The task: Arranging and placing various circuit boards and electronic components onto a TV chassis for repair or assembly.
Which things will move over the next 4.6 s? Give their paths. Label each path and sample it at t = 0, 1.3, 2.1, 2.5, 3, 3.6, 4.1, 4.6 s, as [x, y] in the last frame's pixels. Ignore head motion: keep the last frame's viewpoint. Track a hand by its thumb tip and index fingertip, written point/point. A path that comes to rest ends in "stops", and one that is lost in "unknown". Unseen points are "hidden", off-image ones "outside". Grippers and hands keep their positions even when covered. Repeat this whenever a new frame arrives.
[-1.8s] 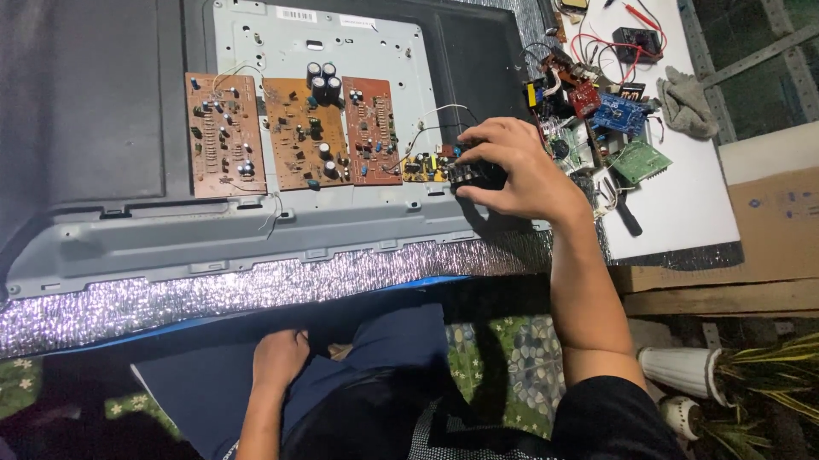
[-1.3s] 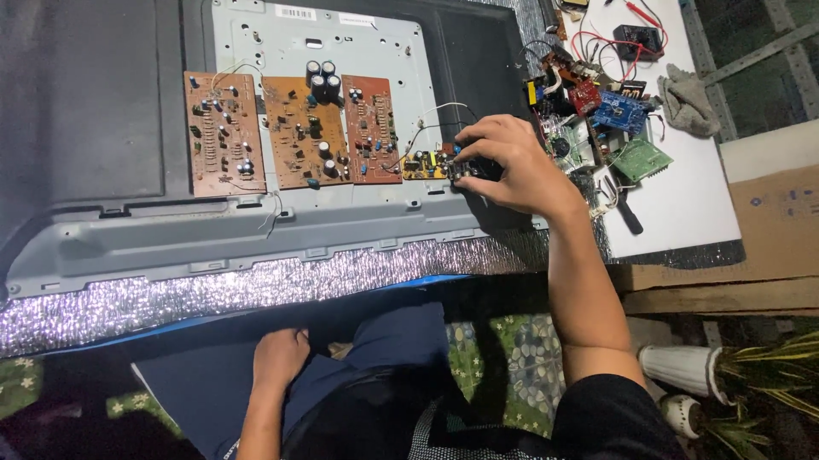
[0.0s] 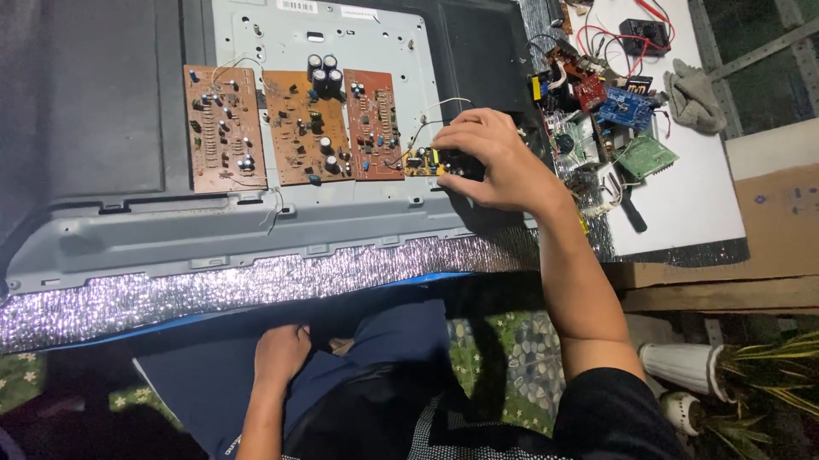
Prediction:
white wire lead: [443, 101] [443, 101] [443, 101] [443, 101] [443, 101] [446, 108] [525, 99] [516, 105]
left hand: [298, 331]/[308, 340] [299, 329]/[296, 355] [302, 330]/[302, 349] [305, 330]/[302, 348] [306, 330]/[302, 350] [302, 331]/[306, 343] [304, 330]/[304, 348] [302, 329]/[303, 349]
right hand: [438, 181]/[433, 149] [453, 185]/[447, 132] [593, 137]/[610, 110] [567, 176]/[578, 151] [525, 125]/[525, 96] [460, 117]/[454, 107] [544, 87]/[554, 80] [537, 97]/[536, 93]

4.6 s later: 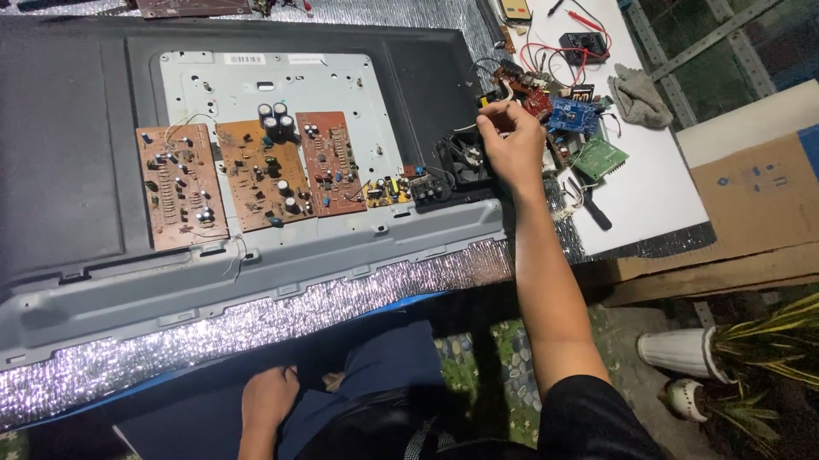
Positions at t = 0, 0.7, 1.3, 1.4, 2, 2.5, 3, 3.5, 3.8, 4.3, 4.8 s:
white wire lead: [466, 126] [467, 124] [404, 120] [401, 97] [395, 109] stops
right hand: [483, 118]/[481, 114] [492, 134]/[483, 113] [472, 143]/[483, 106] [415, 178]/[423, 117] [299, 223]/[274, 177] [301, 228]/[272, 171] [334, 215]/[314, 155] [392, 197]/[391, 123] [531, 193]/[552, 155] [536, 218]/[554, 194] [554, 131]/[566, 109]

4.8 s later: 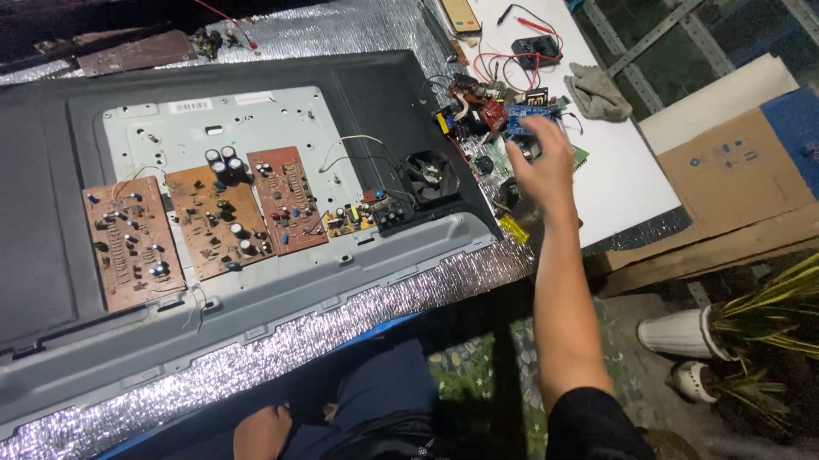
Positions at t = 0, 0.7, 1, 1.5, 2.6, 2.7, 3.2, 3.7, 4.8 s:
red control board assembly with potentiometers: [485, 109] [479, 96] [483, 97] [499, 93] [538, 7] [534, 1] [412, 12] [320, 16] [249, 114]
blue circuit board: [527, 118] [527, 118] [527, 118] hidden hidden hidden [413, 106] [338, 111] hidden
left hand: [283, 405]/[282, 428] [283, 408]/[286, 416] [285, 405]/[284, 419] [286, 405]/[285, 414] [284, 403]/[286, 413] [283, 402]/[286, 411] [286, 404]/[285, 413] [285, 405]/[284, 424] [284, 403]/[285, 424]
right hand: [509, 143]/[518, 121] [481, 109]/[485, 78] [489, 101]/[487, 90] [507, 93]/[505, 78] [555, 6]/outside [550, 2]/outside [435, 14]/outside [344, 19]/outside [250, 99]/[255, 89]

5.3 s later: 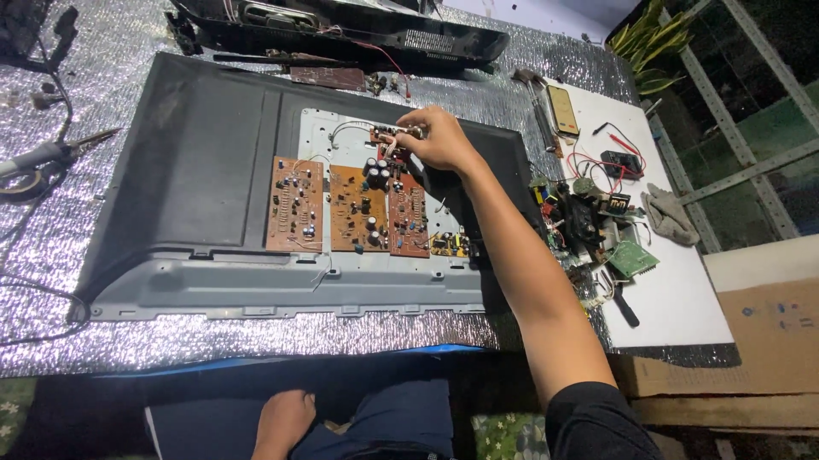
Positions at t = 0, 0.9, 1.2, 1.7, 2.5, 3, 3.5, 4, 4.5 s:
red control board assembly with potentiometers: [390, 141] [385, 145] [387, 144] [385, 144] [480, 130] [498, 178] stops
blue circuit board: hidden hidden hidden hidden [438, 163] [452, 168] stops
right hand: [396, 135]/[397, 125] [392, 156]/[385, 137] [403, 146]/[399, 135] [403, 156]/[395, 146] [495, 134]/[493, 134] [502, 179]/[512, 182] [506, 179]/[513, 181] [503, 196]/[502, 187] [496, 192]/[506, 191]

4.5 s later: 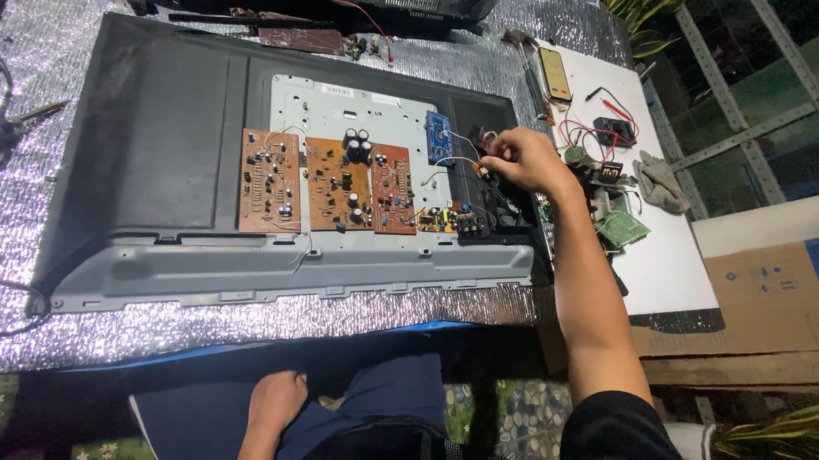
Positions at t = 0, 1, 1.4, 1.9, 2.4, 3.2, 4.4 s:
blue circuit board: [439, 138] [439, 138] [439, 138] [438, 137] [445, 159] [445, 160] [446, 173]
right hand: [482, 163]/[493, 161] [497, 163]/[501, 141] [500, 162]/[503, 141] [443, 151]/[439, 113] [446, 167]/[445, 156] [446, 169]/[437, 142] [459, 149]/[455, 133]

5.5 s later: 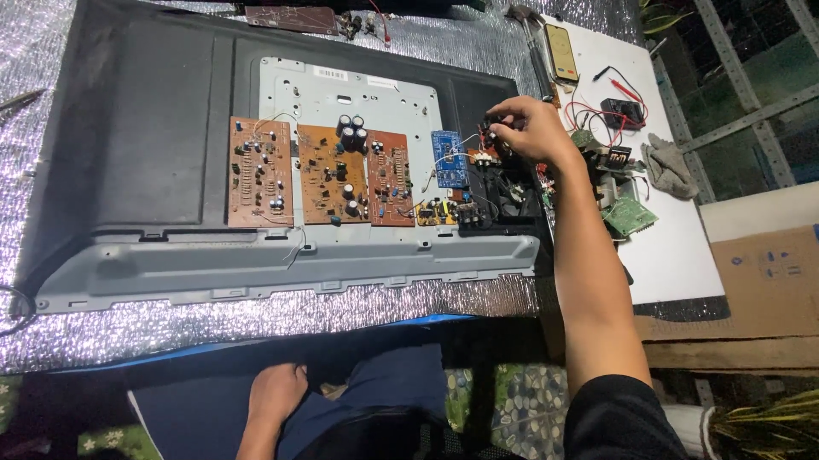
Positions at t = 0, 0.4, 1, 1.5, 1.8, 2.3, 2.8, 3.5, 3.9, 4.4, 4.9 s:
white wire lead: [445, 157] [445, 157] [445, 157] [445, 157] [445, 157] [445, 157] [445, 157] [434, 171] [433, 174] [473, 169] [492, 166]
right hand: [494, 127]/[489, 114] [484, 126]/[480, 112] [491, 128]/[488, 117] [504, 140]/[504, 121] [493, 224]/[491, 182] [479, 230]/[477, 205] [476, 221]/[474, 190] [443, 183]/[428, 166] [445, 179]/[435, 168] [480, 158]/[469, 159] [506, 152]/[505, 151]

